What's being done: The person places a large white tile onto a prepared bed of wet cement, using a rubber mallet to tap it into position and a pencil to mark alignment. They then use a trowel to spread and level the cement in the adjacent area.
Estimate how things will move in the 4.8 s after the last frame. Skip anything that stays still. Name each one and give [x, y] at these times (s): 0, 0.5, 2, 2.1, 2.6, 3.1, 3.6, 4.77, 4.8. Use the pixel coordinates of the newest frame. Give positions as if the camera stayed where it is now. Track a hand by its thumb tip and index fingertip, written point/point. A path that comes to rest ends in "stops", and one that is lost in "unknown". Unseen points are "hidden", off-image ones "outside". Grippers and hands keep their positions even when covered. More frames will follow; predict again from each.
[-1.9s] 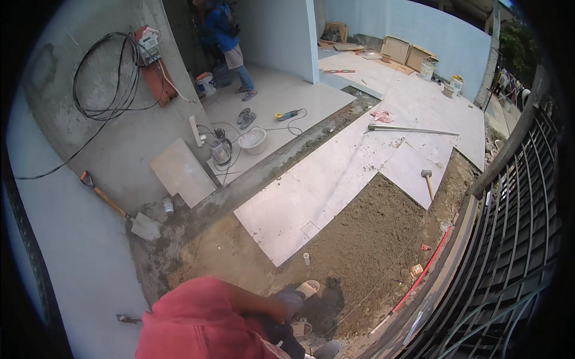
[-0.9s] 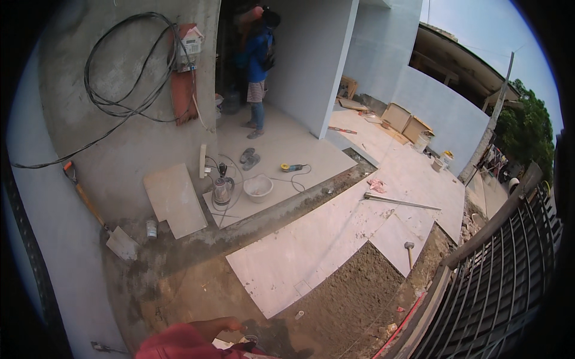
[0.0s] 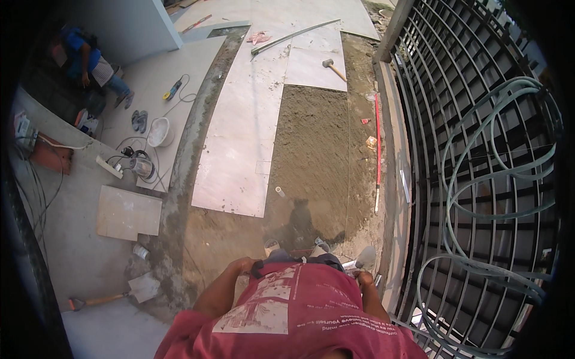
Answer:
steel trowel with wooden handle: [364, 261] [374, 272] [405, 213] [407, 201] [403, 169] [389, 155] [381, 167] [380, 153] [381, 154]
left hand: [261, 264]/[261, 266] [273, 252]/[270, 254] [309, 180]/[302, 183] [311, 175]/[303, 179] [325, 240]/[326, 246] [334, 210]/[333, 215] [325, 207]/[325, 211] [325, 251]/[326, 253] [327, 254]/[327, 256]
right hand: [353, 272]/[353, 273] [366, 280]/[365, 281] [399, 220]/[397, 225] [402, 211]/[401, 215] [402, 179]/[403, 184] [394, 168]/[396, 171] [404, 184]/[397, 180] [392, 173]/[394, 171] [393, 173]/[394, 171]

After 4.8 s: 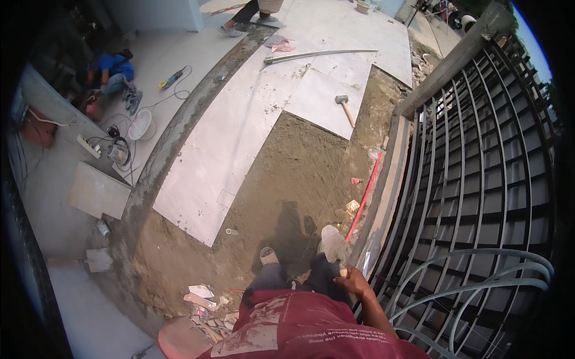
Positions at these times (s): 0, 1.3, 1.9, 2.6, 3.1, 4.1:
steel trowel with wooden handle: [335, 250] [385, 230] [361, 225] [368, 214] [325, 159] [293, 122]
left hand: [244, 312]/[246, 312] [317, 264]/[312, 262] [330, 260]/[322, 260] [321, 256]/[316, 261] [317, 222]/[310, 219] [311, 201]/[309, 194]
right hand: [335, 279]/[341, 273] [384, 242]/[385, 244] [377, 246]/[376, 238] [377, 235]/[379, 231] [335, 175]/[337, 171] [307, 133]/[305, 128]

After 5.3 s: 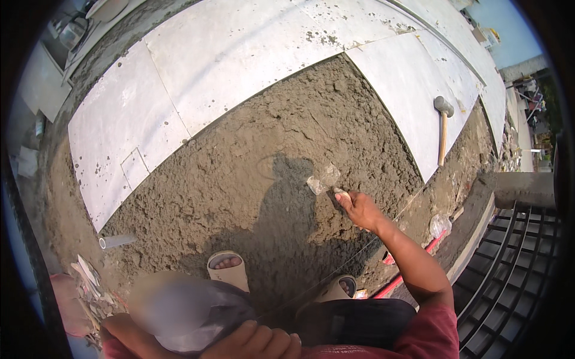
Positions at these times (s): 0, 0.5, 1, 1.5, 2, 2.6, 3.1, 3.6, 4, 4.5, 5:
steel trowel with wooden handle: [328, 183] [332, 171] [373, 77] [359, 83] [368, 57] [363, 64] [400, 121] [414, 129] [427, 170] [358, 74] [352, 87]
left hand: [277, 354]/[282, 336] [283, 358]/[290, 337] [280, 358]/[289, 334] [277, 349]/[284, 324] [280, 341]/[285, 316] [294, 346]/[299, 322] [288, 358]/[297, 334] outside/[300, 340] outside/[297, 335] [287, 354]/[295, 329] [280, 346]/[283, 321]
right hand: [340, 195]/[351, 202] [337, 172]/[336, 185] [374, 104]/[383, 107] [376, 111]/[379, 105] [380, 80]/[382, 78] [376, 78]/[377, 81] [413, 140]/[411, 143] [424, 151]/[427, 157] [434, 185]/[437, 183] [371, 86]/[377, 91] [369, 100]/[377, 105]

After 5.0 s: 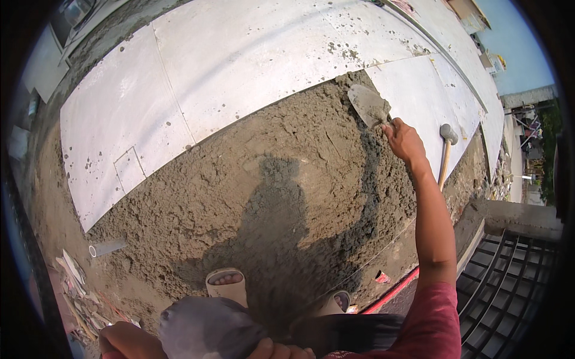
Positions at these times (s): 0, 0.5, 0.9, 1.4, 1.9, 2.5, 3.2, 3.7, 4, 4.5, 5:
steel trowel with wooden handle: [372, 109] [366, 155] [275, 147] [326, 204] [325, 168] [358, 175] [339, 210] [415, 144] [348, 175] [325, 197] [400, 184]
left hand: outside/[301, 348] outside outside outside outside outside outside outside outside outside outside
right hand: [387, 126]/[394, 130] [367, 168]/[373, 170] [297, 165]/[311, 160] [335, 219]/[345, 214] [352, 185]/[353, 176] [366, 194]/[377, 199] [358, 228]/[359, 237] [408, 180]/[417, 182] [355, 194]/[363, 201] [328, 203]/[332, 215] [402, 201]/[409, 204]

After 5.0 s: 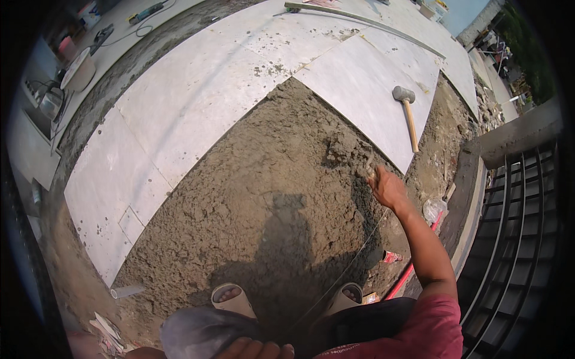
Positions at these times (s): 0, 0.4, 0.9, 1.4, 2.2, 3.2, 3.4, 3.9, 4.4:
steel trowel with wooden handle: [359, 162] [330, 173] [333, 169] [335, 189] [314, 240] [242, 166] [275, 150] [277, 172] [258, 187]
left hand: outside/[282, 349] outside/[282, 344] outside/[279, 350] outside/[277, 352] outside/[282, 354] outside outside outside outside
right hand: [367, 176]/[377, 177] [336, 179]/[346, 179] [340, 173]/[352, 172] [338, 192]/[350, 186] [333, 249]/[343, 243] [267, 180]/[281, 171] [295, 166]/[310, 161] [293, 183]/[312, 177] [271, 213]/[289, 202]

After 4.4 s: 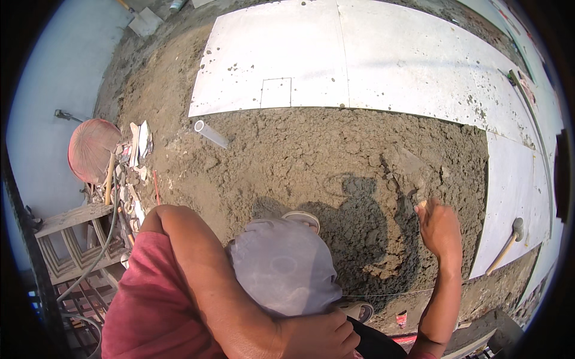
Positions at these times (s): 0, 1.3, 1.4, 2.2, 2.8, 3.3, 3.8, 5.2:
steel trowel with wooden handle: [414, 180] [392, 153] [392, 154] [444, 152] [422, 143] [366, 142] [363, 140] [471, 151]
left hand: outside/[329, 350] [304, 345]/[317, 332] [304, 343]/[316, 331] [318, 326]/[325, 318] [325, 328]/[326, 318] [324, 326]/[322, 314] [317, 309]/[335, 303] [336, 313]/[345, 302]
right hand: [407, 207]/[419, 211] [410, 175]/[417, 177] [411, 174]/[418, 178] [454, 170]/[459, 176] [433, 152]/[428, 158] [372, 153]/[370, 163] [377, 161]/[384, 164] [474, 155]/[470, 167]

